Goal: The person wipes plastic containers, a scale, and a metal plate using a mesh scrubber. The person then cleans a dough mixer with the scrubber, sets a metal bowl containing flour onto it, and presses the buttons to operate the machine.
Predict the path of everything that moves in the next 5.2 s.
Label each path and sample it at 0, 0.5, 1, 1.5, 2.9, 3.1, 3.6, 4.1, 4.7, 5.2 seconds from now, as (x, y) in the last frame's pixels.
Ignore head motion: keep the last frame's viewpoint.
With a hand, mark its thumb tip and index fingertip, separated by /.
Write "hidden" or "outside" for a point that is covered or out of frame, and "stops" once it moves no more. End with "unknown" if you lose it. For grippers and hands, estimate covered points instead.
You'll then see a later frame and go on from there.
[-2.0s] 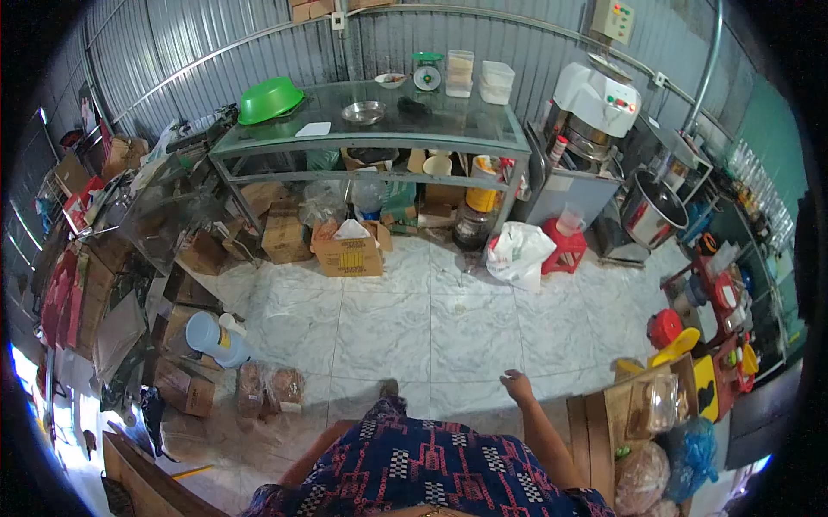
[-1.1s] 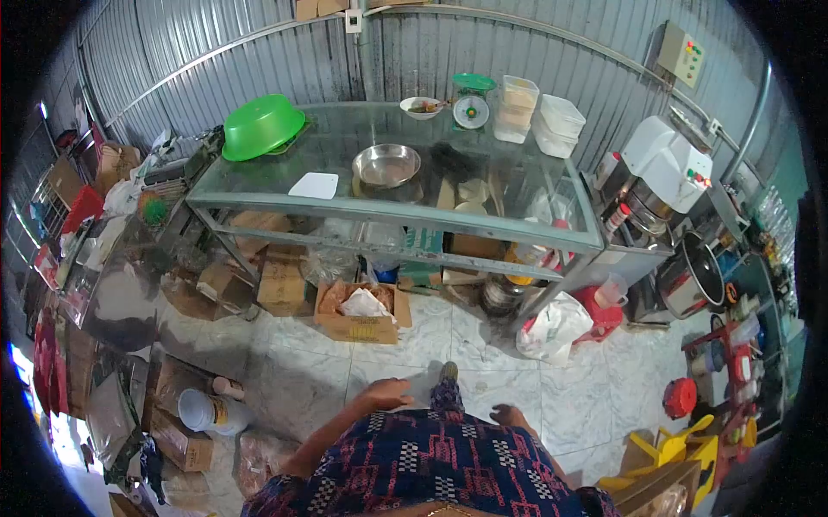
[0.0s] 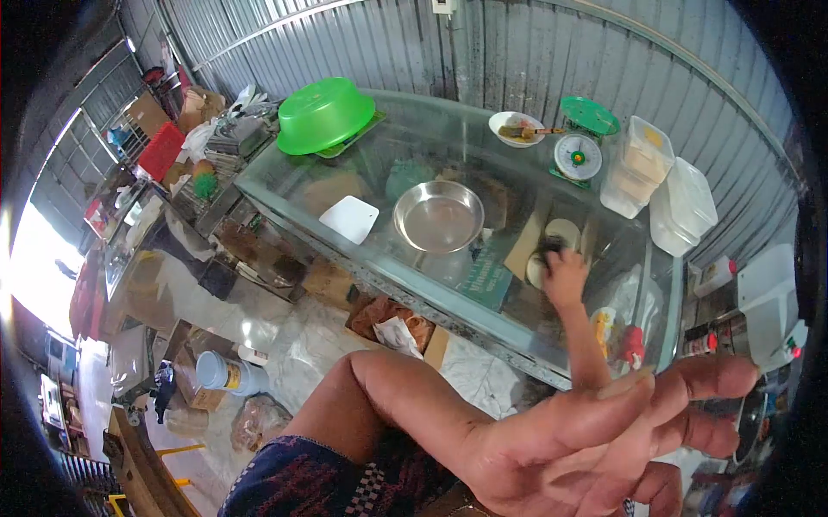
dark mesh scrubber: (554, 251) (643, 309) (545, 305) (612, 331) (581, 262) (510, 275) (530, 224) (546, 201) (529, 201) (562, 215)
round metal plate: (439, 217) (439, 217) (439, 217) (439, 217) (439, 217) (440, 215) (478, 214) (481, 201) (488, 226) (512, 243)
left hand: (742, 414)/(719, 387) (484, 272)/(712, 395) (464, 234)/(702, 330) (240, 173)/(514, 148) (419, 259)/(421, 234) (422, 253)/(420, 246) (444, 218)/(437, 234) (419, 193)/(429, 195) (439, 204)/(443, 208) (463, 241)/(456, 259)
right hand: (546, 268)/(554, 258) (625, 315)/(642, 306) (529, 330)/(543, 306) (593, 344)/(612, 331) (568, 265)/(587, 255) (502, 287)/(512, 266) (508, 243)/(525, 221) (538, 199)/(548, 188) (509, 212)/(525, 185) (550, 210)/(557, 206)

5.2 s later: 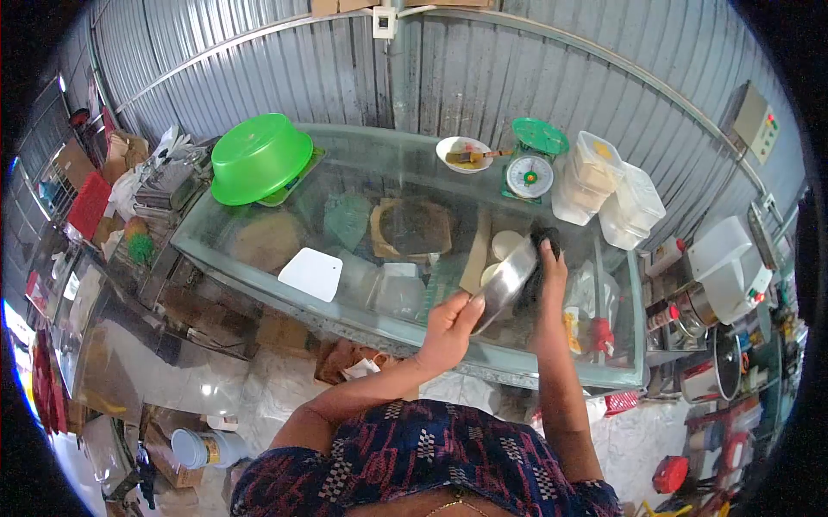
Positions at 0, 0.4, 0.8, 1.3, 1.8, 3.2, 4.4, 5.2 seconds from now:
dark mesh scrubber: (543, 246) (532, 286) (530, 288) (483, 276) (475, 295) (561, 312) (481, 304) (514, 335)
round metal plate: (507, 283) (473, 265) (472, 265) (483, 283) (467, 267) (376, 222) stops
left hand: (475, 296)/(469, 314) (482, 321)/(472, 315) (435, 263)/(432, 246) (444, 277)/(438, 259) (425, 260)/(427, 239) (351, 229)/(354, 237) (394, 293)/(378, 267) (397, 300)/(389, 275)
right hand: (540, 247)/(541, 239) (518, 280)/(521, 270) (513, 294)/(521, 273) (485, 287)/(501, 262) (495, 308)/(491, 292) (551, 332)/(561, 314) (469, 333)/(474, 308) (498, 353)/(511, 340)

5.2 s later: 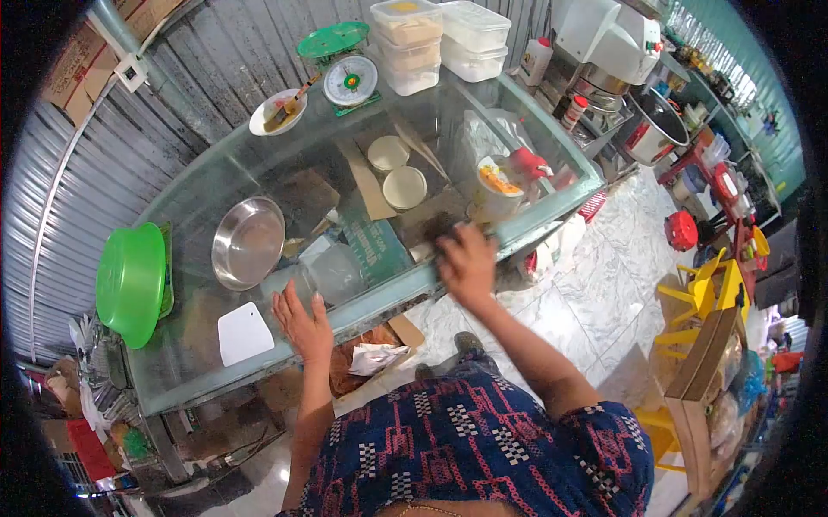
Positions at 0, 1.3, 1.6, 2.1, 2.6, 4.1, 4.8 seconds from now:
dark mesh scrubber: (446, 234) (526, 92) (530, 92) (529, 92) (528, 91) (441, 187) (471, 138)
clear plastic container with yellow scraper inside: (406, 19) (406, 19) (407, 17) (398, 22) (416, 104) (434, 174) (427, 176)
left hand: (316, 297)/(290, 283) (405, 137)/(386, 124) (416, 7)/(395, 29) (397, 12)/(401, 21) (402, 95)/(409, 106) (418, 213)/(402, 199) (438, 198)/(417, 197)
right hand: (447, 262)/(448, 241) (518, 103)/(525, 89) (521, 102)/(527, 89) unknown

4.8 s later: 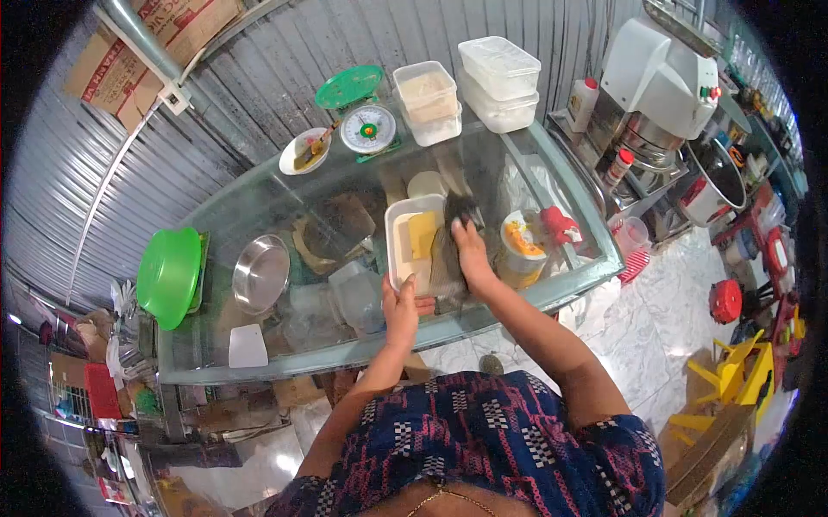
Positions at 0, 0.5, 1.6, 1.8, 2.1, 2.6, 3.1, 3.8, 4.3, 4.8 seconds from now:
dark mesh scrubber: (461, 215) (467, 216) (476, 236) (481, 222) (473, 216) (487, 224) (385, 229) (463, 214) (475, 208) (473, 207)
clear plastic container with yellow scraper inside: (419, 244) (427, 248) (429, 216) (426, 222) (420, 237) (423, 244) (439, 234) (411, 226) stops
left hand: (411, 277)/(398, 269) (417, 287)/(397, 232) (435, 250)/(400, 224) (447, 270)/(414, 247) (438, 277)/(432, 262) (427, 283)/(404, 235) (413, 280)/(375, 231) (417, 262)/(366, 224) (344, 198)/(332, 198) (301, 163)/(309, 164)
right hand: (459, 226)/(457, 218) (465, 215)/(462, 209) (470, 241)/(469, 232) (482, 224)/(482, 217) (477, 216)/(477, 214) (476, 227)/(478, 220) (403, 244)/(394, 224) (466, 207)/(460, 201) (485, 233)/(484, 213) (477, 238)/(479, 210)

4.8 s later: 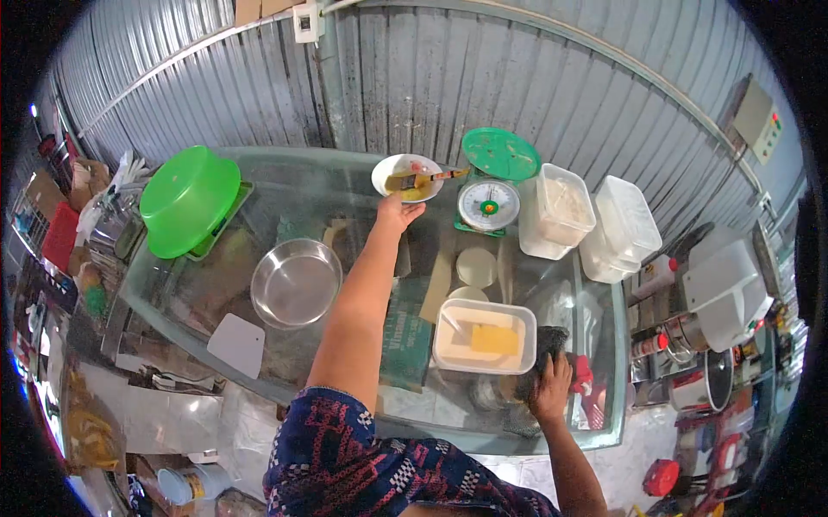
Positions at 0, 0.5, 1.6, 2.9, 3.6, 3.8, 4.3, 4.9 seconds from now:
dark mesh scrubber: (547, 349) (549, 346) (550, 345) (562, 296) (390, 206) (436, 209) (414, 229) (460, 340)
white bowl with brush: (406, 178) (392, 176) (362, 174) stops
green kitchen scale: (493, 185) (493, 185) (493, 185) (432, 240) (435, 230) (427, 234) (428, 233) (435, 231)
left hand: (400, 191)/(405, 194) (394, 183)/(393, 179) (473, 200)/(468, 191) (416, 272)/(384, 232) (426, 260)/(398, 215) (433, 260)/(402, 213) (436, 262)/(407, 212) (428, 236)/(415, 202)
right hand: (535, 377)/(550, 354) (534, 377)/(550, 354) (538, 379)/(554, 354) (566, 304)/(574, 280) (393, 244)/(389, 215) (441, 242)/(432, 222) (439, 253)/(423, 236) (444, 366)/(441, 354)

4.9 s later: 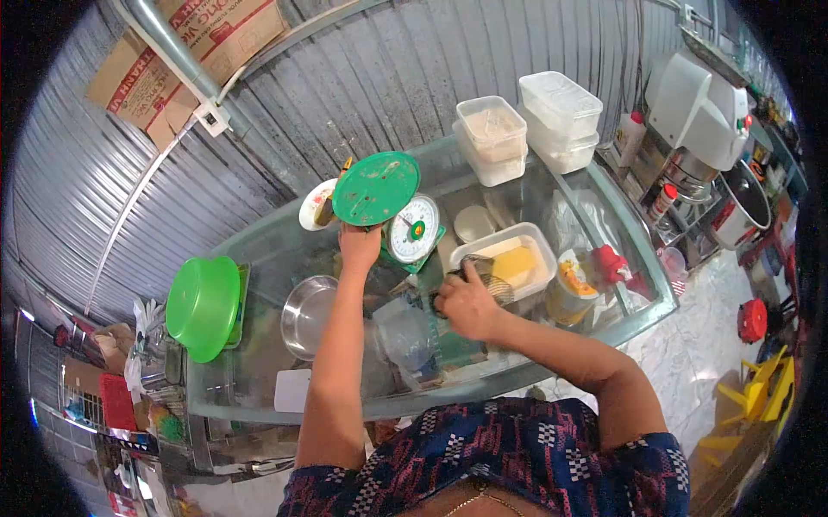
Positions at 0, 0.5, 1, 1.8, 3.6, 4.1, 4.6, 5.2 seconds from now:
dark mesh scrubber: (455, 287) (423, 233) (440, 248) (421, 229) (426, 253) (436, 262) (462, 306) (467, 305)
green kitchen scale: (395, 213) (398, 213) (400, 215) (396, 211) hidden hidden (388, 196) (384, 158)
left hand: (387, 220)/(364, 200) (396, 228)/(375, 206) (399, 222)/(369, 205) (392, 223)/(381, 205) unknown
right hand: (455, 316)/(447, 307) (421, 255)/(428, 227) (430, 253)/(442, 242) (408, 238)/(421, 222) (420, 218)/(421, 218) (438, 234)/(445, 227) (459, 341)/(463, 298) (461, 333)/(465, 300)

